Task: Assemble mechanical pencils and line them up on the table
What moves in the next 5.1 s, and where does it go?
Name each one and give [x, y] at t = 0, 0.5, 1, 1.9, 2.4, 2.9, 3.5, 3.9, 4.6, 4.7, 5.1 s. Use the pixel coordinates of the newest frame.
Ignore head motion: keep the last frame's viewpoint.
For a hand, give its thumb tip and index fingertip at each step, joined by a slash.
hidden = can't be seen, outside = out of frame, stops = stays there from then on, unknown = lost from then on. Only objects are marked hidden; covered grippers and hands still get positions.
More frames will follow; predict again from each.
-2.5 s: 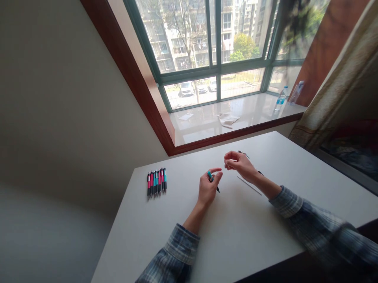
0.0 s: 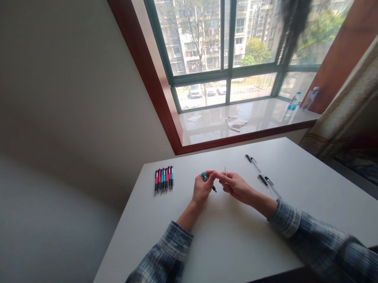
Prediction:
teal mechanical pencil barrel: [205, 176] [198, 173] [199, 174] [204, 176] [206, 173] [218, 180] stops
thin pencil refill tube: [225, 174] [223, 175] [216, 175] [221, 170] [225, 165] [230, 163] [225, 167] stops
black pencil grip with tip: [214, 189] [208, 182] [211, 183] [215, 187] [211, 183] hidden hidden hidden hidden hidden hidden
left hand: [217, 172]/[217, 175] [206, 167]/[207, 170] [208, 168]/[209, 170] [218, 172]/[218, 175] [212, 174]/[217, 169] [225, 180]/[226, 180] [226, 180]/[227, 181] [226, 180]/[226, 183] [224, 179]/[225, 184] [224, 179]/[226, 182] [226, 179]/[226, 172]
right hand: [219, 175]/[222, 182] [219, 174]/[213, 177] [218, 177]/[213, 185] [222, 175]/[220, 178] [223, 169]/[221, 170] [226, 167]/[224, 164] [221, 174]/[219, 174] [221, 174]/[218, 174] [219, 177]/[217, 177] [219, 179]/[216, 176] [221, 175]/[219, 172]

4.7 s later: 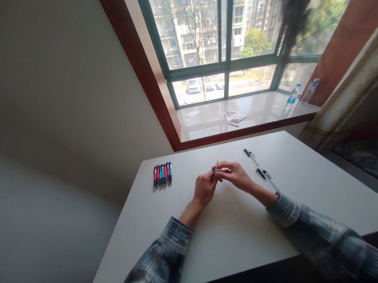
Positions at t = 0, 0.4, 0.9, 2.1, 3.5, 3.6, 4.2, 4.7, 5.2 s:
teal mechanical pencil barrel: [214, 174] [215, 174] [221, 171] [219, 194] [218, 190] [219, 190] [221, 162] [222, 164] [222, 165]
thin pencil refill tube: [217, 165] [219, 163] [222, 156] [208, 178] hidden hidden hidden hidden hidden
black pencil grip with tip: hidden hidden hidden [201, 167] [210, 175] [210, 175] [220, 174] stops
left hand: [221, 174]/[223, 177] [223, 174]/[224, 167] [204, 165]/[207, 165] [194, 158]/[201, 152] [207, 164]/[214, 158] [207, 164]/[215, 158] [226, 178]/[224, 171] [224, 176]/[225, 172] [223, 176]/[224, 173]
right hand: [216, 174]/[213, 172] [218, 170]/[216, 167] [221, 163]/[219, 160] [211, 184]/[207, 181] [213, 180]/[208, 175] [213, 180]/[208, 175] [221, 164]/[219, 161] [224, 159]/[219, 155] [223, 159]/[226, 161]

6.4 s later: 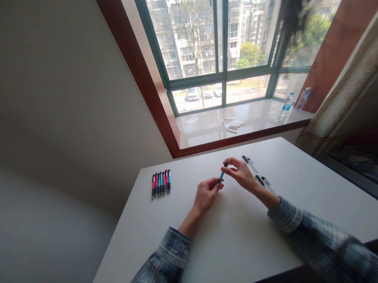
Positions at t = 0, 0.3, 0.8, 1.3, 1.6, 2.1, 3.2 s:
black pencil grip with tip: [220, 181] [220, 181] [220, 181] [220, 180] [220, 180] [218, 180] [228, 186]
left hand: [223, 183]/[224, 181] [223, 184]/[224, 180] [224, 184]/[225, 181] [223, 183]/[225, 181] [223, 183]/[224, 181] [222, 182]/[224, 181] [233, 194]/[234, 183]

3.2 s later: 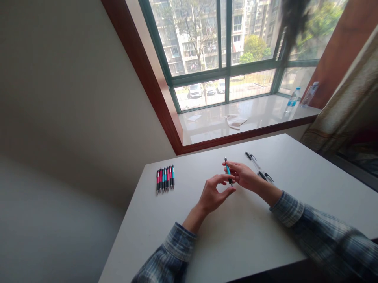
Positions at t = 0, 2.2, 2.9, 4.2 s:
teal mechanical pencil barrel: [229, 171] [177, 176] stops
black pencil grip with tip: [230, 181] [178, 182] stops
left hand: [235, 189]/[236, 178] [207, 174]/[206, 183] [217, 175]/[214, 184] [220, 175]/[217, 184]

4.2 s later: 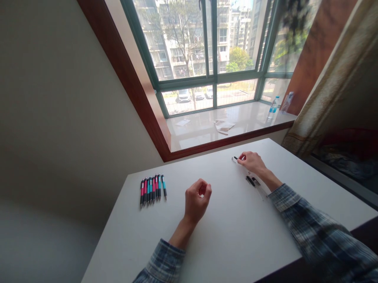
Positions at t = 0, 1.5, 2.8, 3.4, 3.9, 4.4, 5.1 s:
black pencil grip with tip: [237, 159] [204, 180] [207, 183] [207, 184] [209, 185] [209, 185] [205, 178]
left hand: [210, 184]/[207, 194] [209, 183]/[206, 180] [212, 185]/[210, 183] [213, 185]/[212, 183] [214, 186]/[213, 184] [212, 186]/[213, 187] [209, 182]/[208, 177]
right hand: [238, 160]/[239, 161] [228, 159]/[228, 160] [213, 179]/[215, 182] [214, 182]/[216, 185] [215, 181]/[219, 186] [214, 179]/[223, 187] [225, 165]/[226, 167]

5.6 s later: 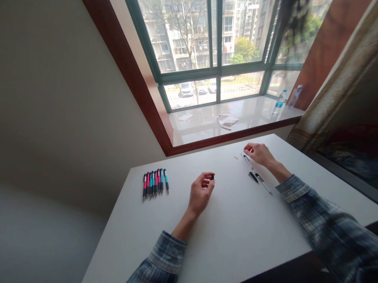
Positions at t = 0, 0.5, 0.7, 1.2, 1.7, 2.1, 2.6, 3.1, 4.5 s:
black pencil grip with tip: [212, 176] [210, 179] [206, 178] [208, 181] [209, 182] [209, 182] [209, 182] [211, 184] [212, 188]
clear pencil barrel with black clip: [249, 162] [249, 160] [251, 160] [251, 160] [261, 178] [261, 178] [261, 178] [261, 178] hidden
thin pencil refill tube: [242, 155] [242, 155] [242, 155] [242, 155] [243, 156] [244, 151] [242, 153] [236, 150] [223, 170]
left hand: [215, 180]/[215, 176] [213, 183]/[213, 181] [209, 183]/[210, 183] [210, 184]/[213, 182] [212, 184]/[216, 184] [212, 185]/[216, 184] [213, 185]/[216, 184] [220, 184]/[221, 185] [222, 185]/[222, 188]
right hand: [246, 150]/[246, 151] [246, 157]/[247, 155] [249, 158]/[247, 156] [247, 157]/[248, 153] [245, 159]/[247, 160] [246, 154]/[247, 155] [240, 154]/[239, 154] [230, 154]/[231, 158] [229, 153]/[225, 154]

